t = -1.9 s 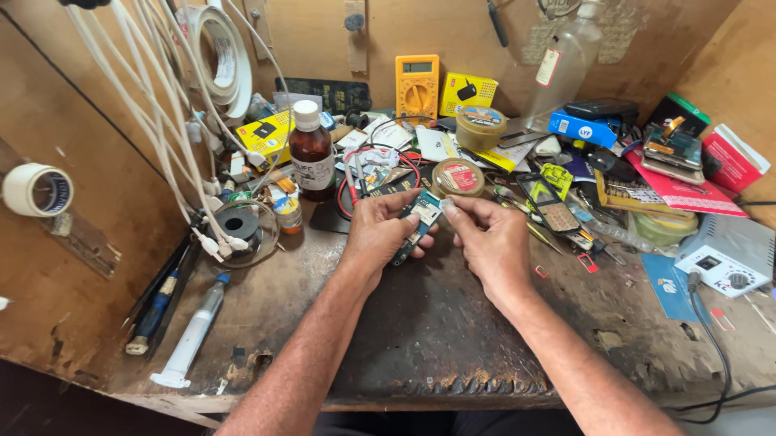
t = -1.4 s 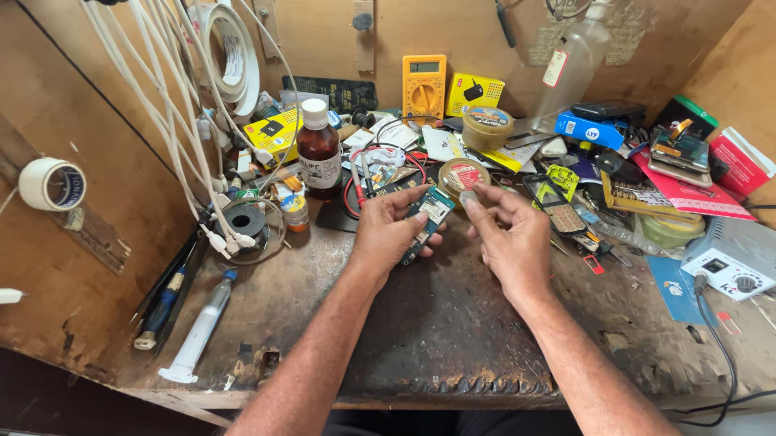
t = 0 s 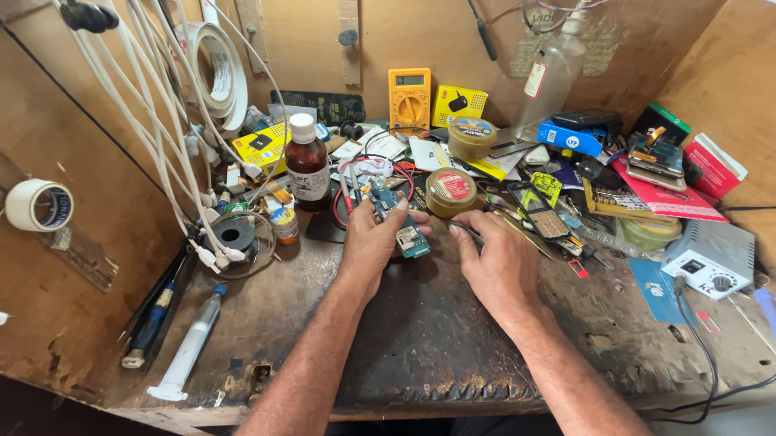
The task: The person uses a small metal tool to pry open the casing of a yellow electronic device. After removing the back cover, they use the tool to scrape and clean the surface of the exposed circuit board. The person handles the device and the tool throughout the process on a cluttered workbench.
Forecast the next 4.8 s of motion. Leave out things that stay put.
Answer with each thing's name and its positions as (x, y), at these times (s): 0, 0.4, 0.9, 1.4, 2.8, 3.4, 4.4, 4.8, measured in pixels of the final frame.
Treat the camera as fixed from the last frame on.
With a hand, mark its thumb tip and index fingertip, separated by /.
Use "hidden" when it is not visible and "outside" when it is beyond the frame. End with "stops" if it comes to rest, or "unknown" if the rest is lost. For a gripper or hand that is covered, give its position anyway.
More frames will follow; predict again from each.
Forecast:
flat metal pry tool with white and yellow label: (470, 235) (476, 266) stops
thin yellow screwdriver: (524, 234) (524, 234) (496, 218) (431, 211) (414, 262) (413, 262) (417, 222) (415, 224)
small silver metal shield cover: (409, 239) (421, 236) stops
left hand: (404, 199)/(405, 199) (394, 200)/(407, 193) (405, 217)/(404, 193) (404, 214)/(393, 192) (404, 216)/(399, 183) stops
right hand: (456, 230)/(462, 221) (511, 232)/(522, 225) (525, 208)/(529, 206) (495, 203)/(497, 195) (459, 250)/(454, 235) (460, 249)/(456, 237) (410, 245)/(436, 219) (409, 246)/(436, 228)

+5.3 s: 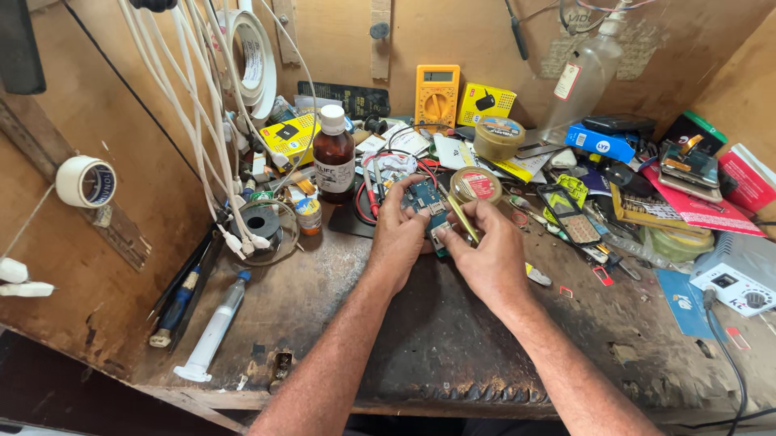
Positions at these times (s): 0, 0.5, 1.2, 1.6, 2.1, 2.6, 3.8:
blue-green phone circuit board: (433, 214) (434, 218) (436, 217) (436, 217) (435, 218) (434, 215) (458, 221)
thin yellow screwdriver: (464, 219) (474, 217) (544, 208) (540, 208) (533, 208) (539, 210) (496, 214)
small silver metal shield cover: (440, 235) (442, 238) (507, 215) (507, 219) (507, 219) hidden hidden
left hand: (429, 213)/(423, 178) (431, 214)/(427, 179) (426, 210)/(424, 177) (424, 210)/(422, 176) (423, 209)/(422, 177) (426, 203)/(415, 178) (452, 227)/(448, 203)
right hand: (438, 232)/(454, 219) (445, 230)/(450, 216) (517, 209)/(524, 202) (515, 210)/(521, 205) (515, 211)/(522, 209) (520, 211)/(531, 211) (475, 217)/(472, 215)

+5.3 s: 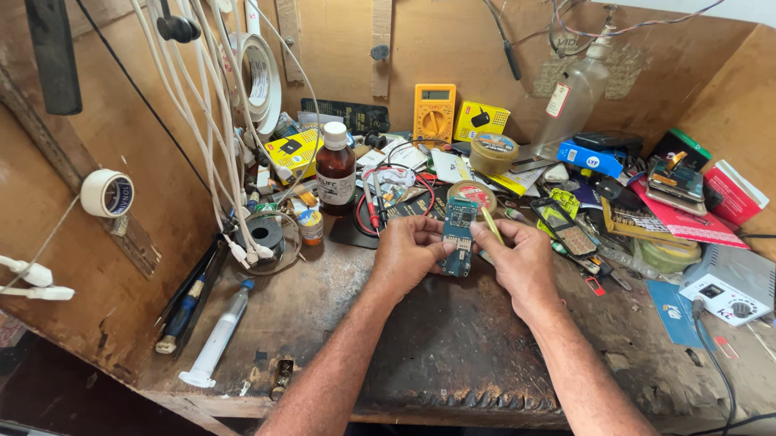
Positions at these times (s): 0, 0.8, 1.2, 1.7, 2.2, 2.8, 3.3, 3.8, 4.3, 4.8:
blue-green phone circuit board: (457, 237) (460, 243) (459, 243) (460, 243) (461, 242) (450, 253) (450, 259) (444, 260) (443, 257) (442, 254)
thin yellow screwdriver: (492, 225) (492, 218) (491, 216) (490, 211) (500, 203) (501, 213) (483, 240) (482, 238) (480, 236) (487, 238)
left hand: (453, 245)/(447, 232) (455, 250)/(450, 236) (456, 250)/(450, 235) (456, 249)/(451, 236) (457, 250)/(451, 236) (434, 241)/(438, 231) (447, 273)/(448, 233) (445, 269)/(443, 225) stops
right hand: (475, 227)/(472, 236) (476, 219)/(475, 228) (480, 215)/(477, 236) (482, 213)/(480, 242) (500, 210)/(497, 220) (500, 218)/(504, 216) (476, 243)/(482, 233) (488, 241)/(490, 232) (486, 231)/(490, 225) (493, 244)/(503, 234)

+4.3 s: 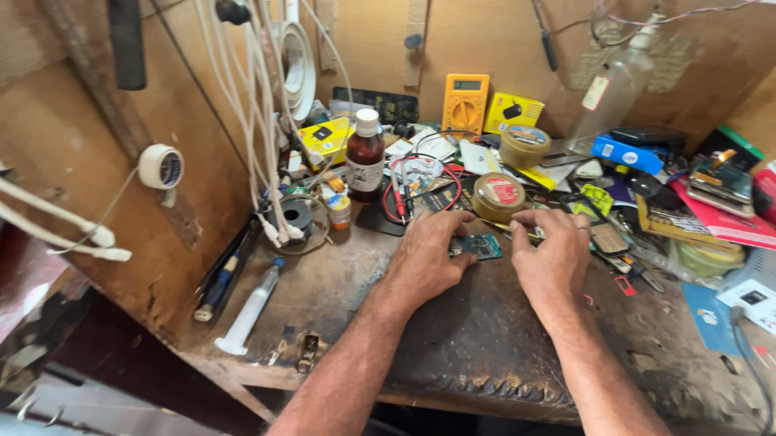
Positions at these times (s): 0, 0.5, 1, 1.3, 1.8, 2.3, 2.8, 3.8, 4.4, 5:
left hand: (473, 259)/(470, 216) (472, 257)/(467, 215) (473, 256)/(468, 216) (472, 254)/(471, 215) (475, 238)/(475, 220) (447, 212)/(446, 199) (442, 209)/(447, 182) (460, 194)/(463, 156) (460, 202)/(463, 166) (471, 223)/(479, 189)
right hand: (515, 225)/(520, 219) (521, 239)/(532, 229) (520, 239)/(528, 231) (600, 217)/(603, 211) (547, 206)/(565, 209) (440, 184)/(457, 173) (498, 181)/(509, 167) (500, 191)/(516, 174) (496, 195)/(506, 183) (646, 282)/(650, 268)

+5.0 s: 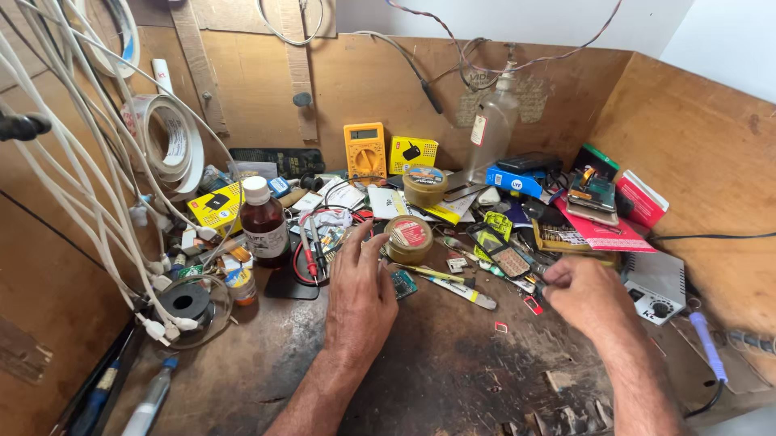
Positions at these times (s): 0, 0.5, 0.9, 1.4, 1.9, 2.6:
black pointed tweezers: (542, 285) (552, 268) (622, 234) (475, 288) (435, 299) (451, 301)
left hand: (381, 270)/(381, 236) (363, 264)/(364, 238) (372, 270)/(375, 254) (391, 294)/(380, 257) (390, 296)/(374, 250) (390, 297)/(374, 252)
right hand: (551, 289)/(552, 275) (557, 273)/(563, 259) (596, 224)/(604, 226) (470, 290)/(462, 274) (444, 302)/(440, 290) (458, 305)/(458, 292)

